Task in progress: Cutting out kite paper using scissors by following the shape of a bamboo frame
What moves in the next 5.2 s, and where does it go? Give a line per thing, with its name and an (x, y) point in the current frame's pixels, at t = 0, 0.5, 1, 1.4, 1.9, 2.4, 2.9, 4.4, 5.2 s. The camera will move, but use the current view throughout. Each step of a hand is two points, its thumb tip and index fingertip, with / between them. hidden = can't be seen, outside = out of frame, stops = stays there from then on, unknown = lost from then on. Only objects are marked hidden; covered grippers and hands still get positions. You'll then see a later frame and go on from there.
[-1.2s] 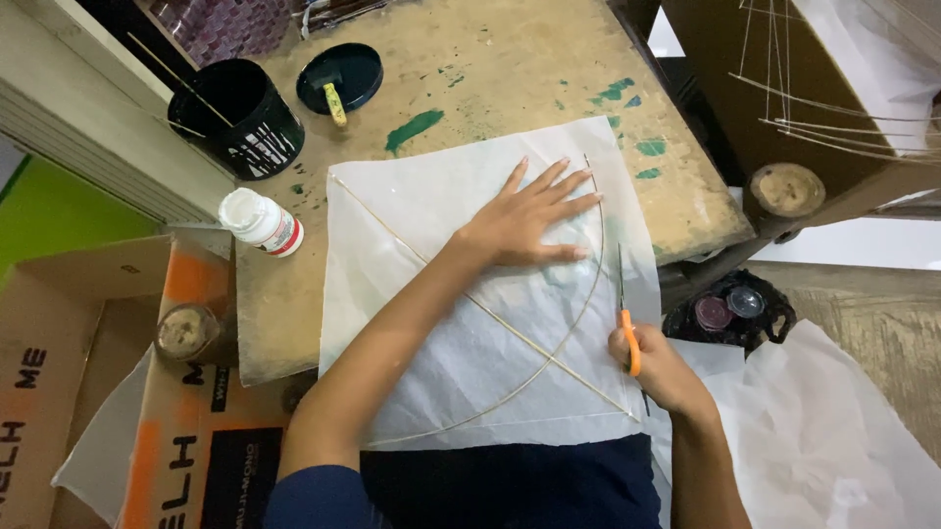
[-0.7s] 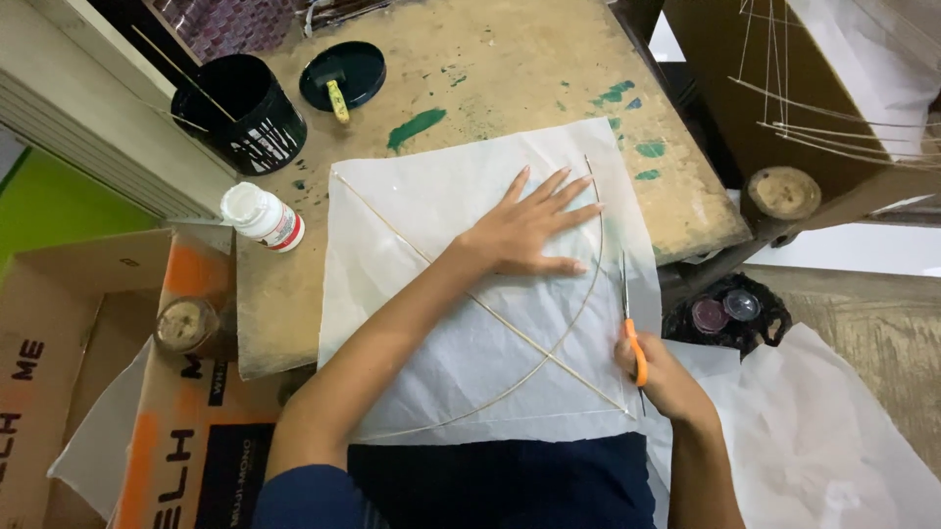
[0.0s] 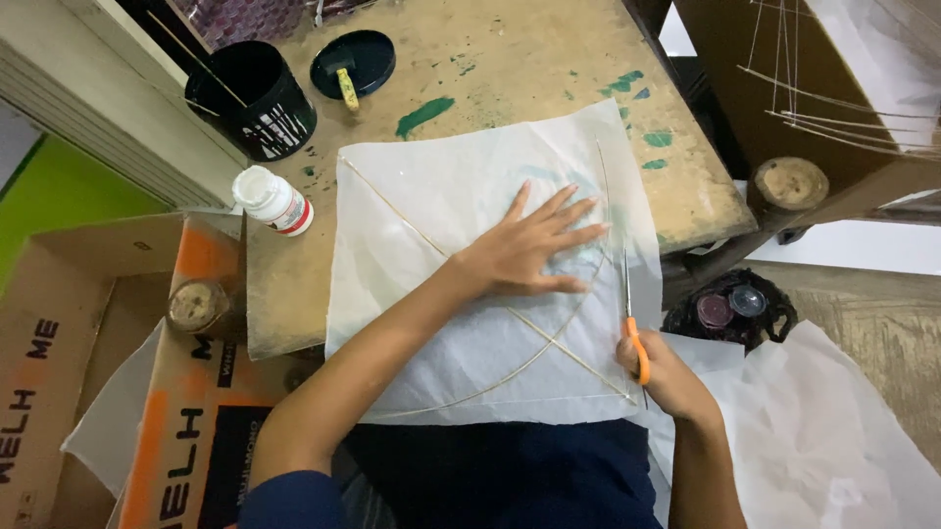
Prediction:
orange-handled scissors: (631, 323) (629, 319) (628, 316) (627, 324) (625, 329) (625, 309) (625, 299) (629, 310) (627, 307)
white kite paper with bamboo frame: (494, 276) (493, 276) (491, 279) (489, 278) (485, 286) (483, 286) (484, 289) (484, 307) (483, 311)
left hand: (587, 291)/(607, 229) (532, 217)/(532, 171) (526, 226)/(517, 169) (527, 237)/(517, 181) (520, 257)/(514, 196) (561, 237)/(563, 175) (552, 225)/(556, 174) (558, 253)/(563, 196) (558, 258)/(565, 202)
right hand: (619, 345)/(620, 369) (620, 340)/(620, 363) (619, 332)/(622, 362) (614, 346)/(619, 368) (614, 351)/(614, 374) (614, 332)/(619, 355) (611, 325)/(623, 344) (618, 331)/(628, 357) (610, 335)/(617, 360)

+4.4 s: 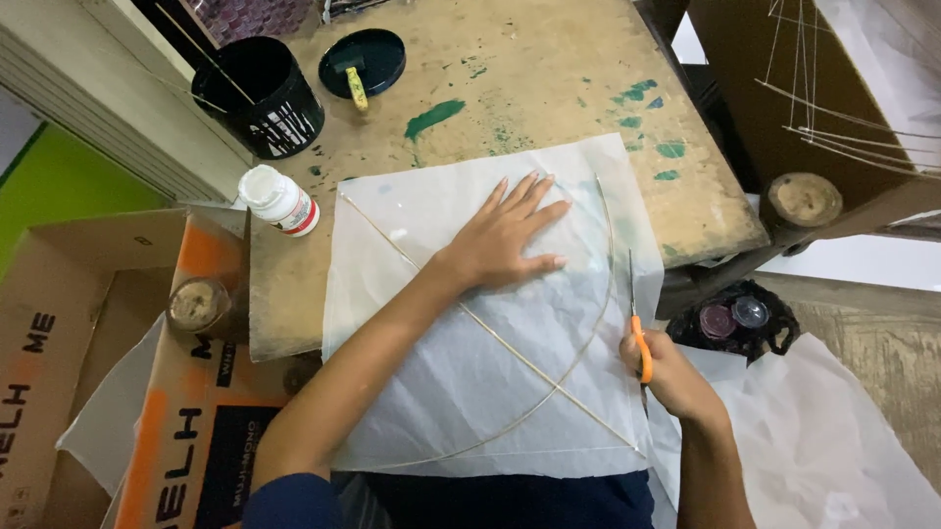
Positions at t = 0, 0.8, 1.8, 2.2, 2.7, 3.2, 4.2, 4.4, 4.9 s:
white kite paper with bamboo frame: (490, 314) (489, 318) (491, 325) (490, 336) (490, 338) (489, 341) (486, 350) (485, 353) (484, 359)
left hand: (567, 262)/(573, 204) (566, 267)/(574, 210) (568, 276)/(576, 217) (570, 287)/(581, 226) (569, 288)/(579, 227) (570, 292)/(580, 229) (567, 305)/(579, 243) (566, 309)/(578, 245) (568, 317)/(580, 253)

